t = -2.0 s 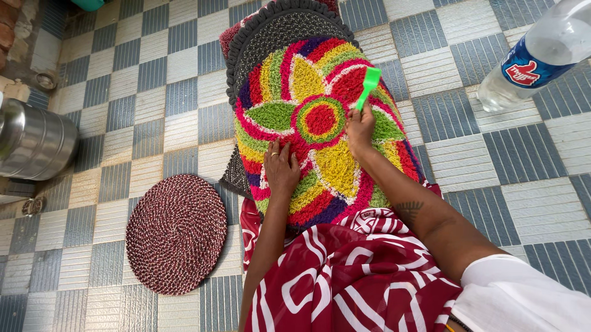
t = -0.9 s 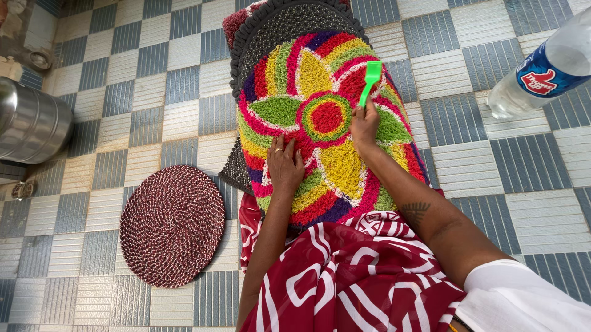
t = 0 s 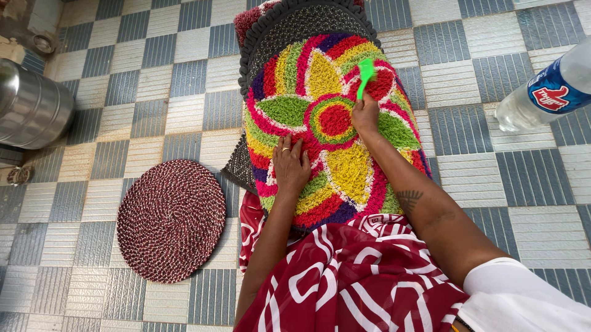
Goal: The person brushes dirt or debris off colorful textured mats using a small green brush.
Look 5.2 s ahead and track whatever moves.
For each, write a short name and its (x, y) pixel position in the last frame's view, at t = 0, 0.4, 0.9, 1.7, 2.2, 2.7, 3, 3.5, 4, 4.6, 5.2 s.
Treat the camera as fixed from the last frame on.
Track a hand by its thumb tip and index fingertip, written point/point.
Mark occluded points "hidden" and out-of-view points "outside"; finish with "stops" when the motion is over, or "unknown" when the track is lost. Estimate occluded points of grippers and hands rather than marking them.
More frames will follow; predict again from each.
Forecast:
small green brush: (364, 79) (362, 75) (347, 75) (340, 72) (344, 67) (352, 66) (353, 56) (362, 56) (347, 51) (312, 54) (273, 90)
left hand: (304, 152)/(299, 139) (303, 153)/(298, 139) (304, 153)/(298, 140) (306, 153)/(300, 139) (318, 139)/(312, 120) (317, 131)/(313, 113) (317, 129)/(313, 110) (318, 125)/(313, 107) (318, 125)/(313, 107) (315, 124)/(311, 108) (310, 127)/(304, 109)
right hand: (359, 101)/(359, 88) (358, 97)/(356, 88) (356, 96)/(355, 88) (352, 96)/(352, 80) (349, 93)/(350, 81) (351, 90)/(353, 78) (352, 84)/(355, 72) (357, 79)/(359, 67) (348, 76)/(348, 64) (320, 77)/(318, 66) (294, 100)/(285, 94)

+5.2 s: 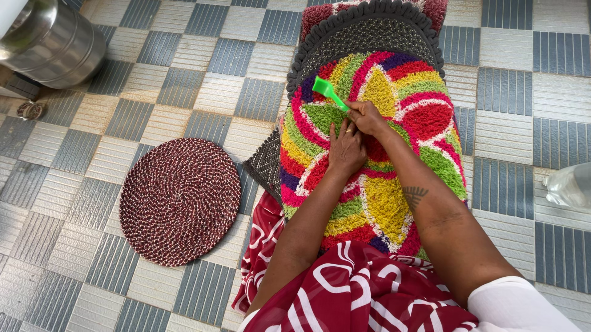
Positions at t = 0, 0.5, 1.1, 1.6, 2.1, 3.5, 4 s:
small green brush: (331, 95) (353, 77) (356, 102) (378, 95) (390, 83) (379, 121) (385, 121)
left hand: (361, 143)/(360, 124) (361, 140)/(362, 127) (360, 142)/(362, 129) (363, 145)/(362, 133) (363, 150)/(364, 136) (349, 148)/(351, 140) (353, 149)/(354, 141)
right hand: (349, 112)/(342, 102) (367, 95)/(363, 91) (375, 123)/(369, 112) (389, 120)/(387, 108) (391, 110)/(394, 97) (394, 146)/(389, 138) (394, 143)/(391, 135)

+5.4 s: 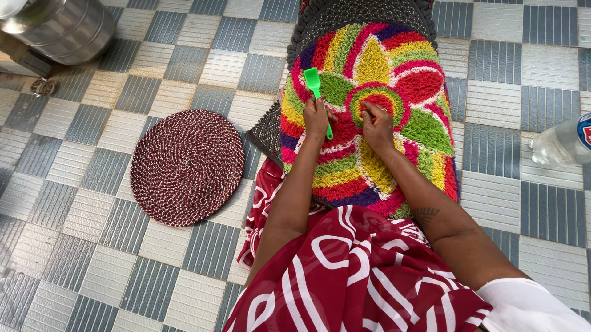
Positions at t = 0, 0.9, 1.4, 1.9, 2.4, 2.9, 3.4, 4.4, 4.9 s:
small green brush: (316, 92) (326, 85) (298, 85) (298, 78) (311, 67) (317, 53) (327, 49) (330, 83) (309, 98)
left hand: (319, 99)/(325, 96) (326, 105)/(332, 104) (312, 104)/(314, 99) (308, 93)/(312, 94) (316, 82)/(319, 81) (319, 71)/(323, 70) (331, 65)/(334, 68) (323, 100)/(324, 103) (303, 118)/(306, 122)

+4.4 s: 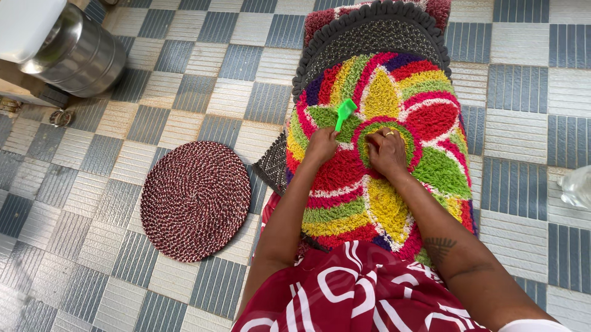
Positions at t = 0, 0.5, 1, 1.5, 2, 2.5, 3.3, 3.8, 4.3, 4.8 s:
small green brush: (343, 115) (321, 133) (306, 139) (288, 139) (300, 156) (293, 165) (298, 164) (293, 167) (306, 172) (338, 177)
left hand: (336, 133)/(337, 135) (315, 153)/(318, 156) (305, 156)/(307, 161) (285, 151)/(295, 154) (298, 172)/(306, 176) (290, 180)/(299, 183) (289, 179)/(300, 184) (286, 180)/(297, 184) (299, 187)/(308, 194) (330, 193)/(331, 198)

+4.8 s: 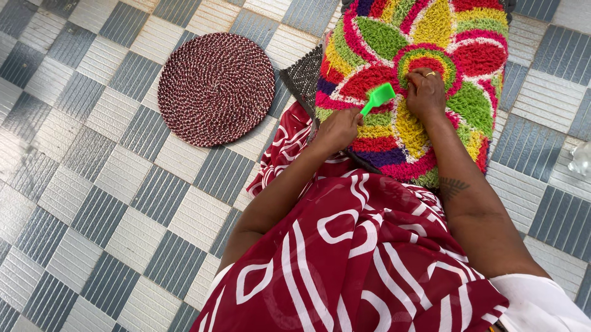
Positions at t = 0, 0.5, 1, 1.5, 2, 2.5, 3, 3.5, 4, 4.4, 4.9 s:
small green brush: (374, 101) (380, 84) (385, 50) (399, 47) (424, 56) (416, 54) (412, 65) (446, 63) (449, 70) (446, 70) (440, 72)
left hand: (361, 115)/(359, 122) (366, 99)/(363, 109) (376, 78)/(382, 81) (391, 79)/(395, 70) (383, 80)/(388, 69) (370, 74)/(376, 64) (363, 73)/(368, 66) (365, 76)/(371, 67) stops
right hand: (411, 83)/(408, 77) (410, 84)/(406, 78) (409, 78)/(406, 74) (383, 93)/(403, 58) (419, 84)/(427, 65) (416, 85)/(418, 71) (420, 93)/(424, 84) (442, 93)/(451, 80) (452, 96)/(458, 79) (447, 96)/(454, 79) (445, 97)/(449, 83)

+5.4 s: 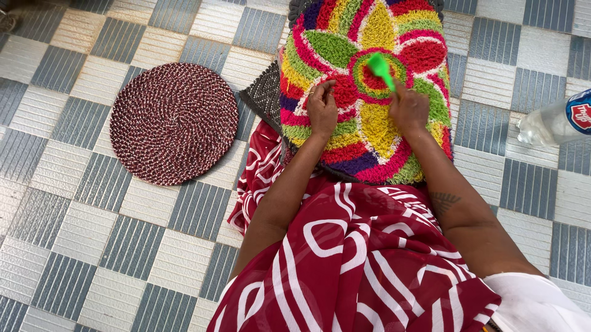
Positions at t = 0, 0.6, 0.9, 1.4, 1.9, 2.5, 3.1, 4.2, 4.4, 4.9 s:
small green brush: (382, 72) (368, 68) (363, 77) (390, 80) (402, 86) (384, 102) (357, 105) (351, 109) (342, 104) (353, 114)
left hand: (330, 90)/(334, 84) (331, 92)/(335, 85) (330, 93)/(335, 85) (330, 91)/(336, 85) (330, 92)/(335, 85) (331, 93)/(336, 87) (327, 92)/(332, 84) (314, 93)/(318, 86) (317, 96)/(320, 88) (312, 93)/(315, 85)
right hand: (395, 92)/(396, 80) (387, 88)/(386, 76) (384, 94)/(380, 85) (407, 101)/(407, 90) (423, 106)/(420, 95) (403, 117)/(398, 105) (382, 122)/(376, 112) (383, 120)/(376, 109) (370, 117)/(364, 103) (381, 122)/(373, 114)

